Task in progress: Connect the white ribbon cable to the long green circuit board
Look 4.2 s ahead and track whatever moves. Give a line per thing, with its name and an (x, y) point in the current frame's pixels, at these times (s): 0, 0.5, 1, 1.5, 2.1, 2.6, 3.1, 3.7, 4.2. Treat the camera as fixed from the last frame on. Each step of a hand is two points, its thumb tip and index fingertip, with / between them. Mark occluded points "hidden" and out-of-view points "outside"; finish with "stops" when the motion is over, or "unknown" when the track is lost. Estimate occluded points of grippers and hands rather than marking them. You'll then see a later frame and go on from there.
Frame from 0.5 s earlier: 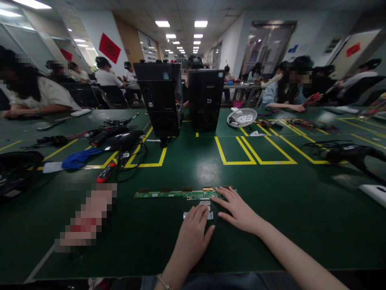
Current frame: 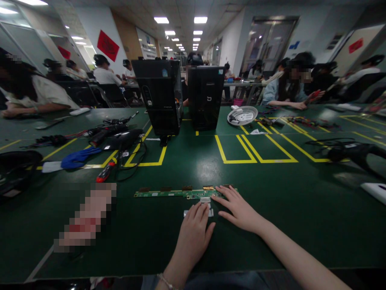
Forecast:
white ribbon cable: (197, 216) (197, 216) (197, 216) (198, 216) (197, 215) (198, 215) (193, 225) (193, 225) hidden
left hand: (211, 221)/(211, 207) (212, 221)/(211, 208) (211, 222)/(210, 208) (212, 221)/(210, 208) (210, 223)/(211, 208) (209, 218)/(211, 205) (171, 214)/(174, 205) stops

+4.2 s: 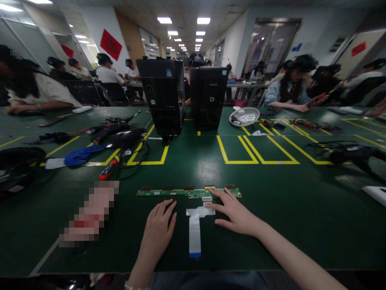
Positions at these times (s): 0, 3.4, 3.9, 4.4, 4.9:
long green circuit board: hidden (332, 178) (332, 178) (333, 179) (346, 191)
white ribbon cable: hidden (318, 185) (319, 190) (321, 196) (287, 204)

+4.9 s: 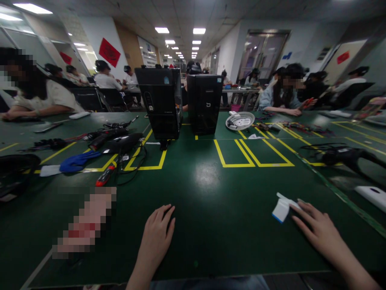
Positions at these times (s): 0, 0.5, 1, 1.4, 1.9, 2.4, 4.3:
long green circuit board: (338, 192) (338, 192) (338, 192) (338, 192) (338, 192) (338, 192) (263, 192)
white ribbon cable: (284, 206) (199, 231) (193, 232) stops
right hand: (295, 217)/(290, 205) (211, 245)/(202, 224) (207, 241)/(196, 223) (208, 243)/(197, 222) (289, 182)/(295, 173) (317, 189)/(332, 189) (293, 203)/(296, 197)

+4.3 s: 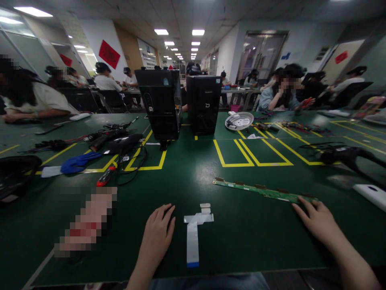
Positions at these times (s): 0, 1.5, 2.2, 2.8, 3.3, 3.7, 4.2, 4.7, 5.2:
long green circuit board: (262, 191) (187, 192) (188, 192) (190, 192) (191, 193) stops
white ribbon cable: (193, 231) (193, 231) (199, 222) (198, 219) stops
left hand: (172, 218)/(174, 206) (172, 218)/(175, 207) (199, 226)/(203, 214) (211, 224)/(212, 210) (212, 222)/(214, 208) (212, 222)/(212, 208) (211, 220)/(212, 207) (213, 222)/(212, 207) (212, 225)/(212, 207)
right hand: (291, 202)/(295, 196) (223, 199)/(216, 192) (223, 205)/(215, 196) (221, 208)/(213, 196) unknown

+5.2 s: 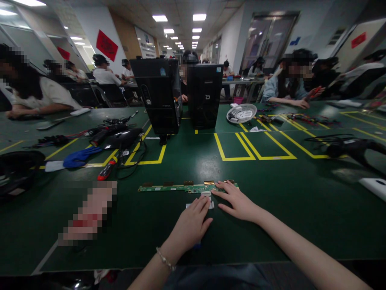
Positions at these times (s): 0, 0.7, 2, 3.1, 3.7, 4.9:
long green circuit board: (188, 188) (187, 188) (188, 188) (188, 188) (210, 187) (318, 169)
white ribbon cable: (199, 210) (200, 210) (195, 217) (194, 217) (210, 215) (309, 180)
left hand: (210, 218)/(211, 201) (212, 219)/(212, 200) (167, 213)/(168, 203) stops
right hand: (219, 205)/(211, 192) (220, 206)/(212, 192) (217, 210)/(208, 197) (216, 214)/(206, 199) (234, 219)/(225, 201) (327, 196)/(333, 191)

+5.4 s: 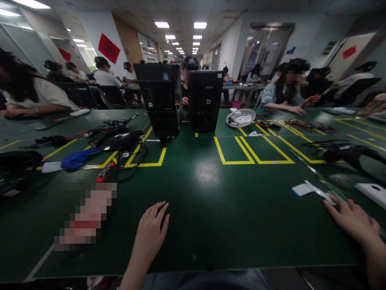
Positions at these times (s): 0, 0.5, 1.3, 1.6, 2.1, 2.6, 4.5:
long green circuit board: (320, 176) (321, 177) (323, 181) (331, 187) (331, 187) (331, 187) (307, 189)
white ribbon cable: (310, 188) (313, 197) (315, 200) (312, 199) (280, 207) (204, 225) (185, 230)
right hand: (327, 198)/(332, 198) (329, 199)/(335, 197) (326, 201)/(333, 200) (326, 204)/(328, 200) (291, 213)/(288, 203) (216, 225)/(208, 211) (316, 207)/(318, 198)

